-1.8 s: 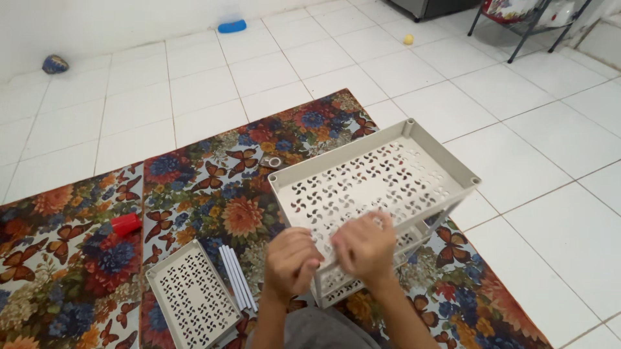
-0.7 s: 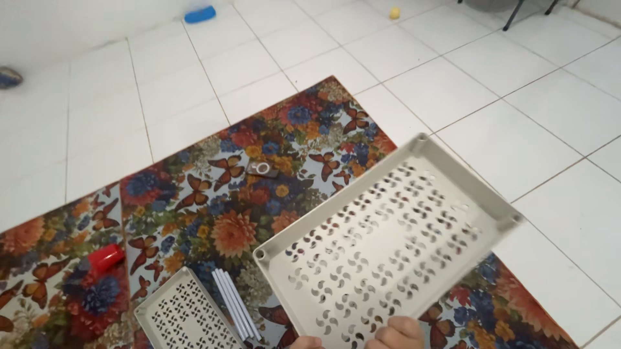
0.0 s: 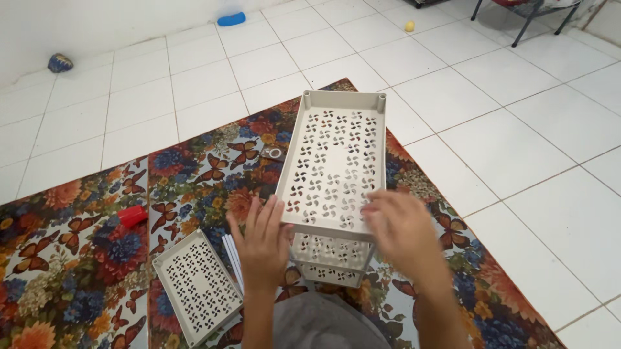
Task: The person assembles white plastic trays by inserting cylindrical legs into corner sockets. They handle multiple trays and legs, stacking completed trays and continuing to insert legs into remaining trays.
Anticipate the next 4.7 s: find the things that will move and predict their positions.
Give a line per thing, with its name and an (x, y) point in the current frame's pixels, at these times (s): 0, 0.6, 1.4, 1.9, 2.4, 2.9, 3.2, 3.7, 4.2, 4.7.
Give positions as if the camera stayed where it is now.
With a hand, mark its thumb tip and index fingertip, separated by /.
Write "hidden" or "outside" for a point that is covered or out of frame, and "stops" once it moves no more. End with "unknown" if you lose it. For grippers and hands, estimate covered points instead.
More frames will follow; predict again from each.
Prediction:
white tiered plastic rack: (336, 184) (338, 163) (356, 182) (354, 178) (346, 179) stops
white cylindrical leg: (238, 257) (238, 257) (238, 257) (238, 257) (238, 257) (238, 257) (245, 251) (224, 191) (320, 126) (336, 125)
left hand: (289, 225)/(282, 205) (331, 224)/(333, 214) (350, 261)/(351, 253) (349, 260)/(357, 250) (250, 274)/(242, 263) (256, 288)/(252, 289) (256, 280)/(252, 281) (256, 235)/(259, 218) (322, 156)/(322, 136) (326, 143)/(332, 133)
right hand: (366, 215)/(363, 210) (366, 193)/(366, 207) unknown

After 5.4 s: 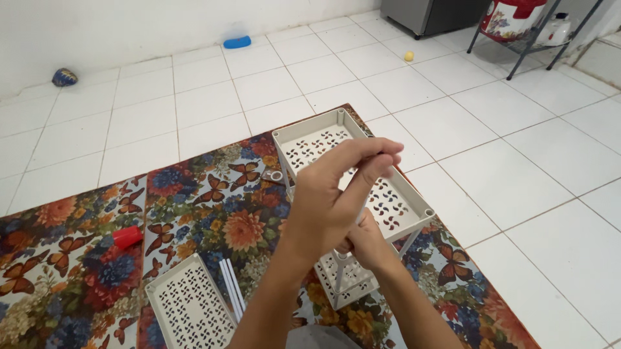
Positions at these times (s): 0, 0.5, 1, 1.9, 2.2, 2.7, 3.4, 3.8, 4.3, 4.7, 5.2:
white tiered plastic rack: (374, 199) (374, 199) (374, 199) (339, 189) (342, 195) (359, 215) (359, 215) (359, 215) (359, 215) (371, 197) (372, 213)
white cylindrical leg: (360, 215) (296, 173) (240, 135) stops
white cylindrical leg: (238, 289) (238, 289) (238, 289) (238, 289) (238, 289) (238, 289) (218, 265) (179, 236) (236, 182) (358, 183) (348, 233)
left hand: (382, 165)/(387, 145) (368, 201)/(378, 192) (353, 232)/(325, 198) (308, 240)/(285, 218) (282, 236)/(273, 213) (249, 326)/(240, 313) (228, 288)/(220, 284) (182, 236)/(181, 235) (208, 175)/(196, 163) (285, 214)/(278, 202) (306, 253)/(299, 245)
right hand: (336, 216)/(341, 238) (339, 241)/(332, 217) (392, 220)/(390, 199) (324, 252)/(328, 232) (310, 246)/(314, 230) (259, 320)/(260, 313) (240, 305)/(245, 301) (207, 280)/(214, 265) (213, 229)/(216, 210) (321, 163)/(328, 194) (319, 199)/(325, 233)

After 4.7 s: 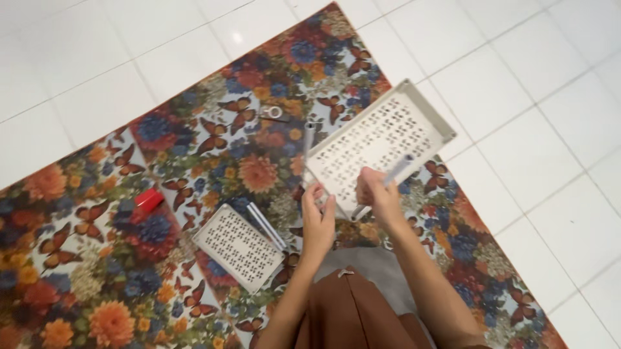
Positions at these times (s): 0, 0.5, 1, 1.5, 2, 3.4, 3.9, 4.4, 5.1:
white tiered plastic rack: (374, 150) (365, 148) (365, 146) (360, 147) (349, 150) (321, 135) stops
white cylindrical leg: (388, 180) (378, 192) (364, 208) (253, 62) stops
white cylindrical leg: (269, 225) (269, 225) (269, 225) (269, 225) (269, 225) (269, 225) (269, 225) (259, 218) (251, 213)
left hand: (332, 198)/(320, 184) (331, 202)/(320, 192) (332, 205)/(322, 193) (346, 218)/(334, 214) (352, 191)/(326, 192) (273, 222)/(259, 218) (246, 232)/(230, 231) (254, 226)/(244, 221) (254, 227)/(246, 222)
right hand: (364, 171)/(370, 192) (356, 185)/(360, 207) (342, 206)/(346, 217) (375, 192)/(369, 175) (361, 179)/(354, 171) (310, 229)/(315, 216) (271, 238)/(274, 226) (275, 236)/(279, 228) (261, 231)/(267, 226)

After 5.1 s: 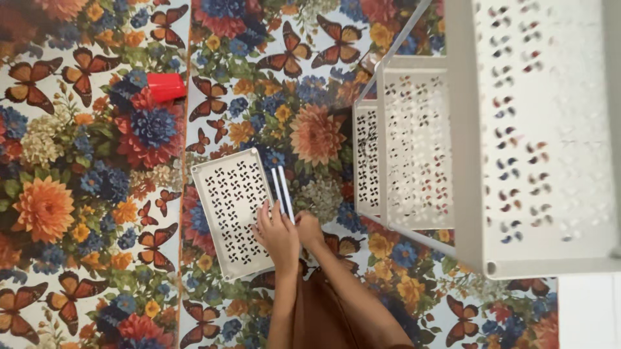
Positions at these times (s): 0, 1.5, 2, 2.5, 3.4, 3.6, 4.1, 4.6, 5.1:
white tiered plastic rack: (456, 145) (444, 132) (447, 136) (444, 143) (447, 148) stops
white cylindrical leg: (286, 194) (599, 270) (488, 270) (506, 305) outside stops
white cylindrical leg: (278, 191) (278, 191) (278, 191) (278, 191) (278, 191) (278, 191) (285, 213) (274, 222) outside
left hand: (284, 215)/(277, 203) (412, 245)/(401, 221) (419, 257)/(411, 231) (411, 270)/(405, 240) (272, 251)/(248, 246) (276, 249)/(256, 238) (278, 245)/(260, 232) (290, 275)/(278, 258) outside
right hand: (286, 220)/(295, 217) (523, 231)/(497, 263) (438, 236)/(430, 257) (447, 261)/(441, 264) (288, 245)/(289, 238) (295, 244)/(297, 237) (283, 246)/(299, 230) (297, 294)/(295, 274) outside

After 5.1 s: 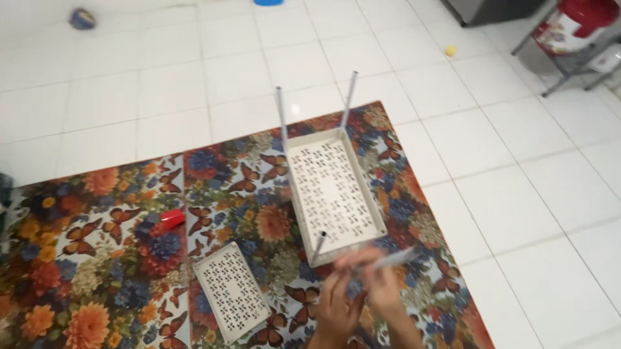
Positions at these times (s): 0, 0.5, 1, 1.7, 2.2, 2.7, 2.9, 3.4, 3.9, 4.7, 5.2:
white tiered plastic rack: (333, 194) (323, 198) (322, 201) (322, 205) (321, 206) (342, 204) stops
white perforated plastic tray: (231, 291) (231, 291) (231, 291) (231, 291) (231, 291) (231, 291) (231, 291) (237, 299) (238, 297) (256, 263) (351, 179)
white cylindrical leg: (388, 261) (416, 219) (402, 223) (397, 227) (399, 242) (424, 238) (424, 238) (424, 238) (424, 238) (424, 238) hidden
left hand: (359, 289)/(344, 270) (380, 245)/(374, 229) (379, 247)/(374, 235) (378, 251)/(377, 240) (375, 254)/(376, 241) (361, 272)/(365, 265) (275, 293)/(276, 291) (223, 317)/(210, 313) (204, 316)/(205, 310) (203, 322)/(186, 291) (316, 221)/(298, 193)
right hand: (369, 265)/(354, 261) (414, 208)/(407, 222) (393, 210)/(391, 230) (384, 224)/(386, 239) (388, 231)/(384, 243) (391, 251)/(414, 242) (296, 297)/(300, 289) (242, 300)/(243, 285) (245, 292)/(245, 281) (303, 310)/(290, 282) (375, 288)/(379, 261)

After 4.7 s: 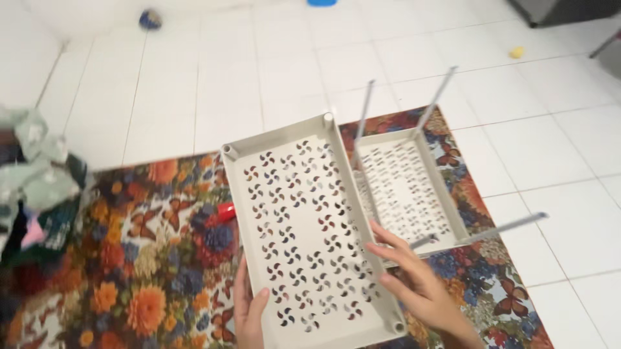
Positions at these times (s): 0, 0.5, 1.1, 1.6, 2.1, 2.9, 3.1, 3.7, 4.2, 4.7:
white perforated plastic tray: (306, 238) (425, 154) (423, 148) (421, 144) (412, 135) (416, 135) (417, 132) (416, 135) (403, 147) (406, 147)
left hand: (266, 285)/(246, 255) (392, 187)/(370, 159) (394, 175)/(371, 149) (381, 163)/(364, 148) (377, 214)/(383, 192) (374, 227)/(382, 193) (385, 227)/(384, 191) (405, 217)/(392, 192) (397, 221)/(387, 198) (395, 230)/(387, 207)
right hand: (380, 277)/(366, 247) (459, 259)/(468, 230) (466, 234)/(474, 215) (458, 216)/(467, 202) (465, 203)/(473, 189) (481, 209)/(471, 194) (472, 211)/(471, 197) (510, 199)/(502, 181) (531, 209)/(482, 200) (526, 202)/(477, 195)

